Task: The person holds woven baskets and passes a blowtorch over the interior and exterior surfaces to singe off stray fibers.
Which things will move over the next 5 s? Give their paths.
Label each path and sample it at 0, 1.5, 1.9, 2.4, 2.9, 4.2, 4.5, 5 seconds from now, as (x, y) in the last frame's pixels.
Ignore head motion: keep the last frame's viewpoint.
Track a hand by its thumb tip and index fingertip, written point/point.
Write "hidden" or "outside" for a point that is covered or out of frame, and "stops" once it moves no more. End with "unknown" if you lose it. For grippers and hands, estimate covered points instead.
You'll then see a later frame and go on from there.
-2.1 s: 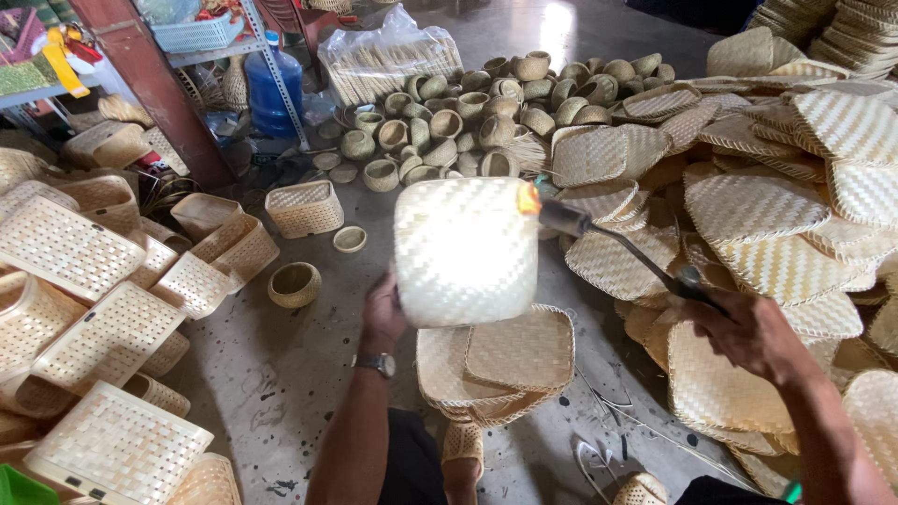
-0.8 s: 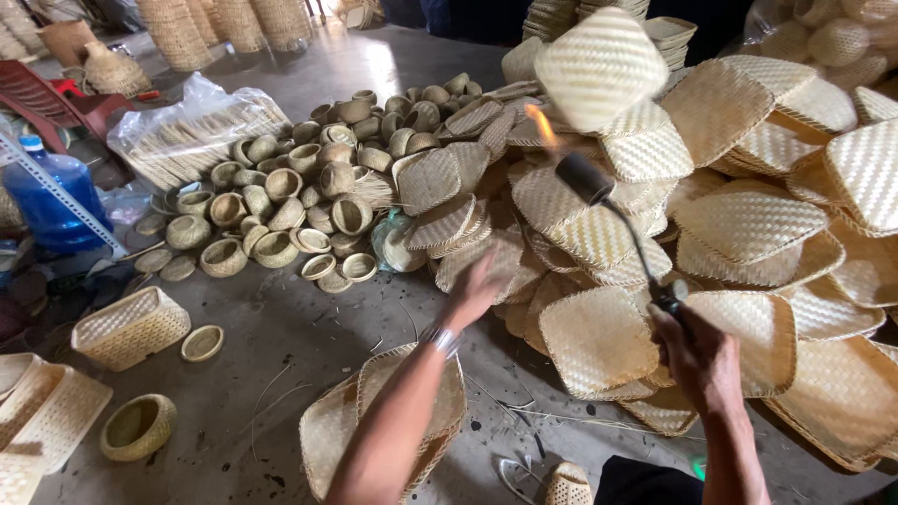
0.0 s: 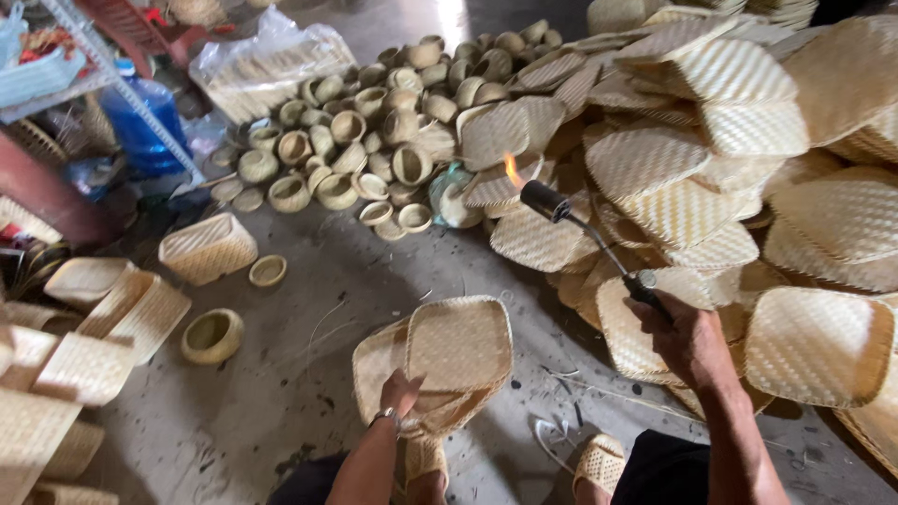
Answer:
gas blowtorch: (600, 244) (532, 268) (533, 263) (549, 276) (545, 282) (513, 253) (524, 253) (559, 280)
square woven bamboo tray: (459, 344) (430, 292) (427, 284) (416, 273) (409, 259) (436, 276) (426, 280) (409, 277)
left hand: (426, 373)/(407, 376) (373, 296)/(366, 287) (361, 294)/(356, 283) (347, 295)/(346, 282) (343, 294)/(342, 282) (367, 299)/(365, 285) (362, 290)/(357, 279) (334, 294)/(330, 283)
right hand: (638, 311)/(638, 296) (576, 311)/(574, 296) (579, 311)/(577, 304) (592, 319)/(590, 319) (586, 323)/(586, 316) (552, 302)/(547, 289) (577, 303)/(580, 311) (605, 323)/(604, 327)

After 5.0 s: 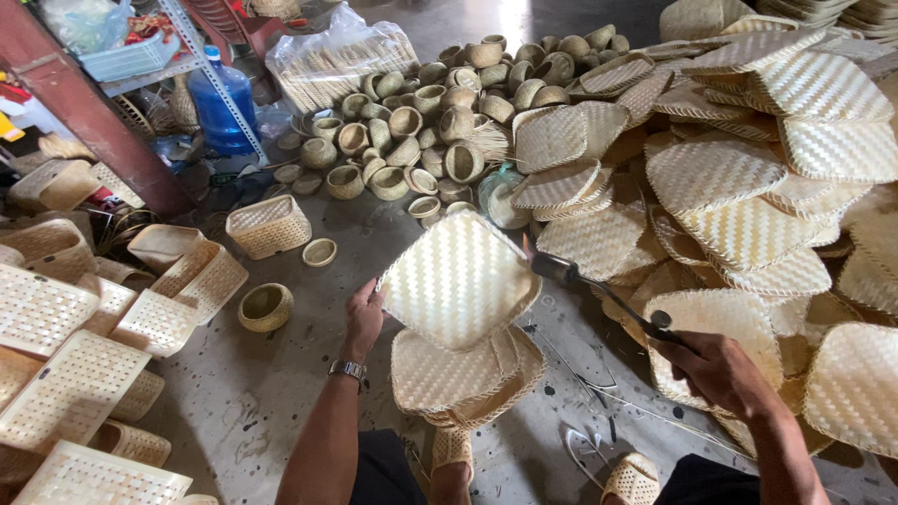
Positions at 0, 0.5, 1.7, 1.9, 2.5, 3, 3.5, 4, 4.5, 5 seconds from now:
gas blowtorch: (612, 296) (658, 229) (602, 257) (622, 247) (518, 310) (503, 326) (542, 298) (523, 307) (548, 296) (556, 291)
square woven bamboo tray: (457, 279) (507, 259) (559, 380) (518, 323) (468, 275) (400, 237) (397, 244) (403, 246) (403, 258) (423, 276)
left hand: (383, 289)/(379, 278) (439, 303)/(444, 296) (501, 305)/(502, 307) (460, 277)/(450, 275) (405, 275)/(404, 271) (338, 273)/(346, 263) (334, 276)/(340, 268) (340, 276)/(346, 269) (336, 275)/(340, 269) (352, 273)/(360, 274)
right hand: (660, 346)/(657, 350) (647, 307)/(652, 320) (623, 339)/(640, 322) (645, 318)/(657, 317) (566, 357)/(564, 351) (549, 370)/(555, 367) (583, 340)/(586, 340) (565, 350)/(562, 340) (595, 339)/(598, 335) (601, 334)/(599, 334)

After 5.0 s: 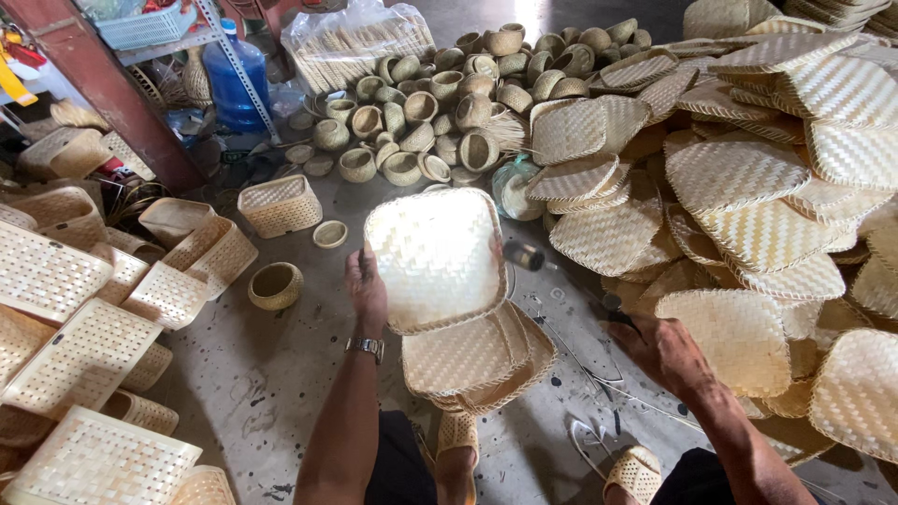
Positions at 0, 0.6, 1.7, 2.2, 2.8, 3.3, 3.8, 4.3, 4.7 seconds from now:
gas blowtorch: (572, 282) (560, 263) (618, 300) (576, 293) (576, 289) (590, 274) (604, 271) (540, 265) (508, 303)
square woven bamboo tray: (436, 260) (457, 281) (467, 319) (475, 299) (469, 286) (477, 272) (465, 258) (469, 250) (434, 233)
left hand: (366, 252)/(373, 253) (397, 253)/(393, 253) (441, 281)/(447, 258) (450, 281)/(448, 269) (443, 272)/(441, 263) (422, 268)/(425, 257) (396, 260)/(399, 250) (403, 261)/(406, 248) (383, 256)/(385, 242)
right hand: (617, 328)/(613, 328) (598, 315)/(589, 297) (667, 352)/(664, 367) (621, 341)/(629, 362) (620, 349)/(610, 330) (624, 324)/(620, 319) (637, 319)/(644, 333) (578, 320)/(570, 306) (561, 350)/(554, 340)

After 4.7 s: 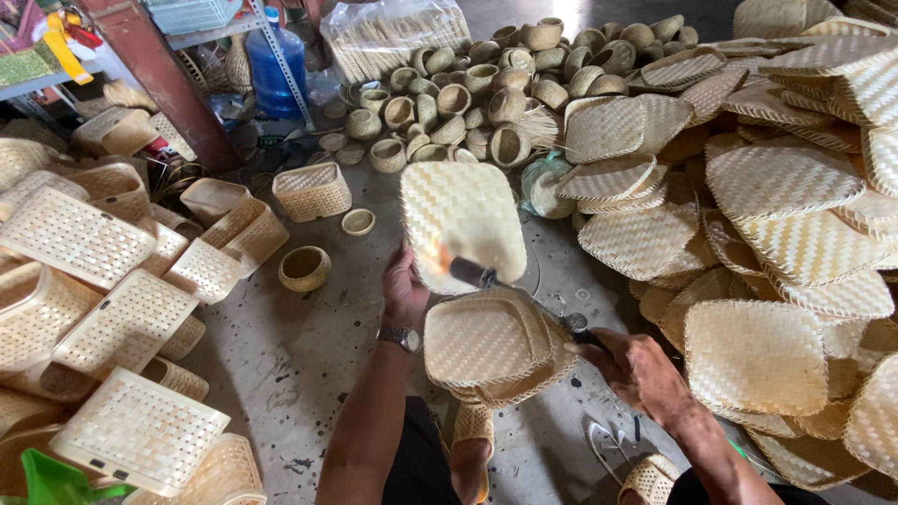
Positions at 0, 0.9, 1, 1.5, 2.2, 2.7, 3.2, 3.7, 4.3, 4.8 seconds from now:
gas blowtorch: (533, 300) (625, 241) (618, 260) (562, 300) (549, 291) (699, 251) outside (747, 249) (697, 274) (636, 282)
square woven bamboo tray: (462, 226) (463, 222) (461, 219) (448, 213) (462, 225) (571, 398) outside (701, 0) stops
square woven bamboo tray: (478, 341) (478, 341) (478, 341) (478, 341) (478, 341) (478, 341) (478, 341) (464, 339) (474, 331) (474, 197)
left hand: (408, 246)/(411, 232) (390, 247)/(397, 232) (390, 245)/(397, 231) (384, 245)/(391, 232) (394, 245)/(402, 235) (529, 333)/(548, 325) (623, 262)/(618, 238) (452, 372)/(426, 372) (447, 353)/(441, 359) (439, 251)/(434, 255)
right hand: (586, 350)/(578, 340) (679, 289)/(673, 291) (673, 312)/(662, 305) (644, 347)/(614, 347) (623, 341)/(598, 338) (735, 326)/(737, 322) (892, 357)/(867, 373) (771, 338)/(767, 329) (729, 347)/(731, 339) (672, 350)/(673, 335)

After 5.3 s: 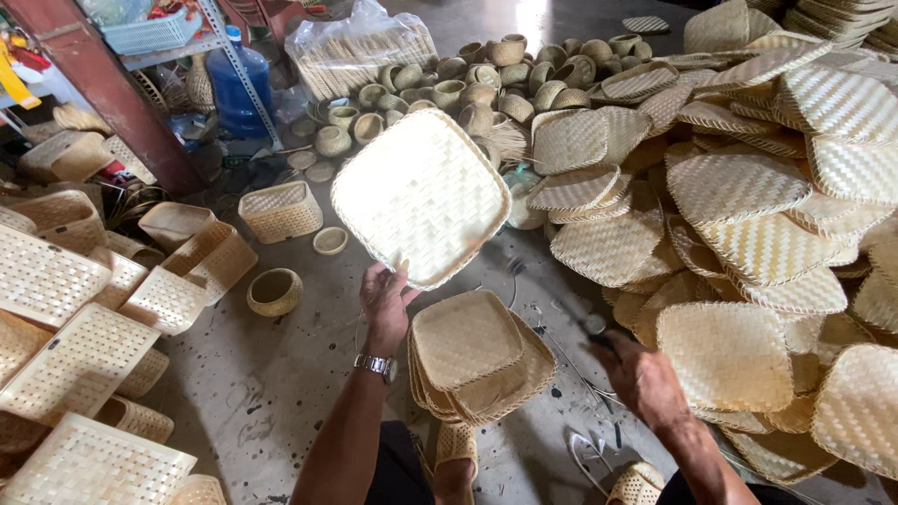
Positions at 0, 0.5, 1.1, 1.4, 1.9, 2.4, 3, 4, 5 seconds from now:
gas blowtorch: (560, 300) (592, 279) (586, 256) (594, 238) (577, 213) (557, 225) (553, 224) (666, 188) (606, 237)
square woven bamboo tray: (421, 199) (429, 205) (448, 220) (461, 226) (482, 239) (485, 244) (474, 243) (528, 244) (524, 328)
left hand: (401, 267)/(392, 264) (400, 268)/(389, 259) (411, 270)/(402, 260) (421, 272)/(412, 261) (434, 278)/(427, 268) (438, 278)/(431, 267) (427, 277)/(420, 266) (477, 304)/(471, 299) (451, 291)/(448, 292)
right hand: (597, 351)/(595, 346) (635, 331)/(628, 320) (628, 312)/(630, 302) (631, 292)/(637, 280) (612, 268)/(614, 263) (592, 276)/(590, 265) (600, 277)/(595, 269) (622, 272)/(625, 283) (626, 302)/(633, 292)

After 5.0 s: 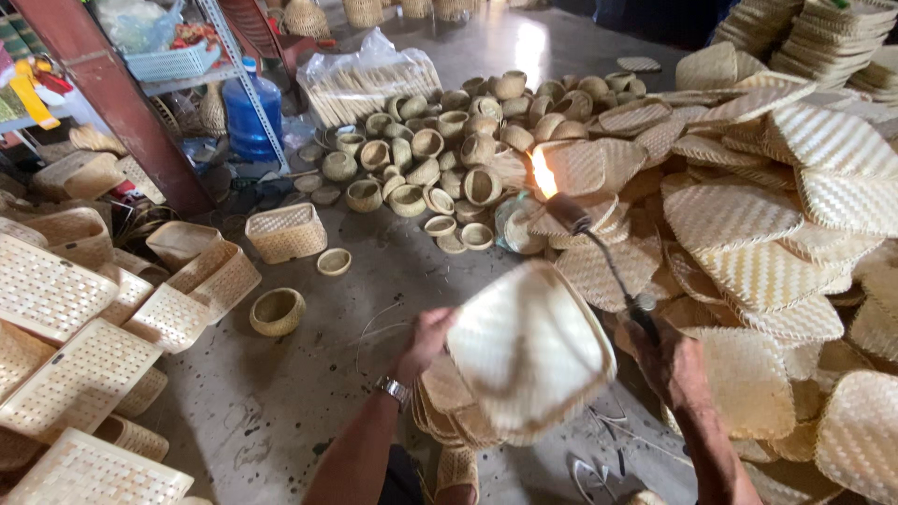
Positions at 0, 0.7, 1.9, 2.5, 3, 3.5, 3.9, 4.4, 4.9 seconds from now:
gas blowtorch: (610, 262) (544, 339) (587, 289) (579, 259) (519, 294) (574, 301) (621, 301) (567, 324) (543, 315)
square woven bamboo tray: (530, 351) (436, 239) (455, 256) (476, 269) (484, 268) (481, 297) (510, 376) (460, 330) (469, 309)
left hand: (457, 313)/(454, 314) (374, 283)/(376, 273) (384, 283)/(389, 274) (402, 288)/(404, 281) (405, 283)/(412, 280) (419, 294)/(421, 281) (472, 378)/(474, 366) (439, 293)/(447, 290) (412, 293)/(421, 286)
right hand: (630, 327)/(637, 317) (580, 386)/(587, 377) (618, 331)/(617, 327) (607, 310)/(614, 307) (560, 335)/(561, 328) (623, 359)/(616, 339) (657, 365)/(660, 360) (608, 380)/(603, 368) (584, 369)/(580, 358)

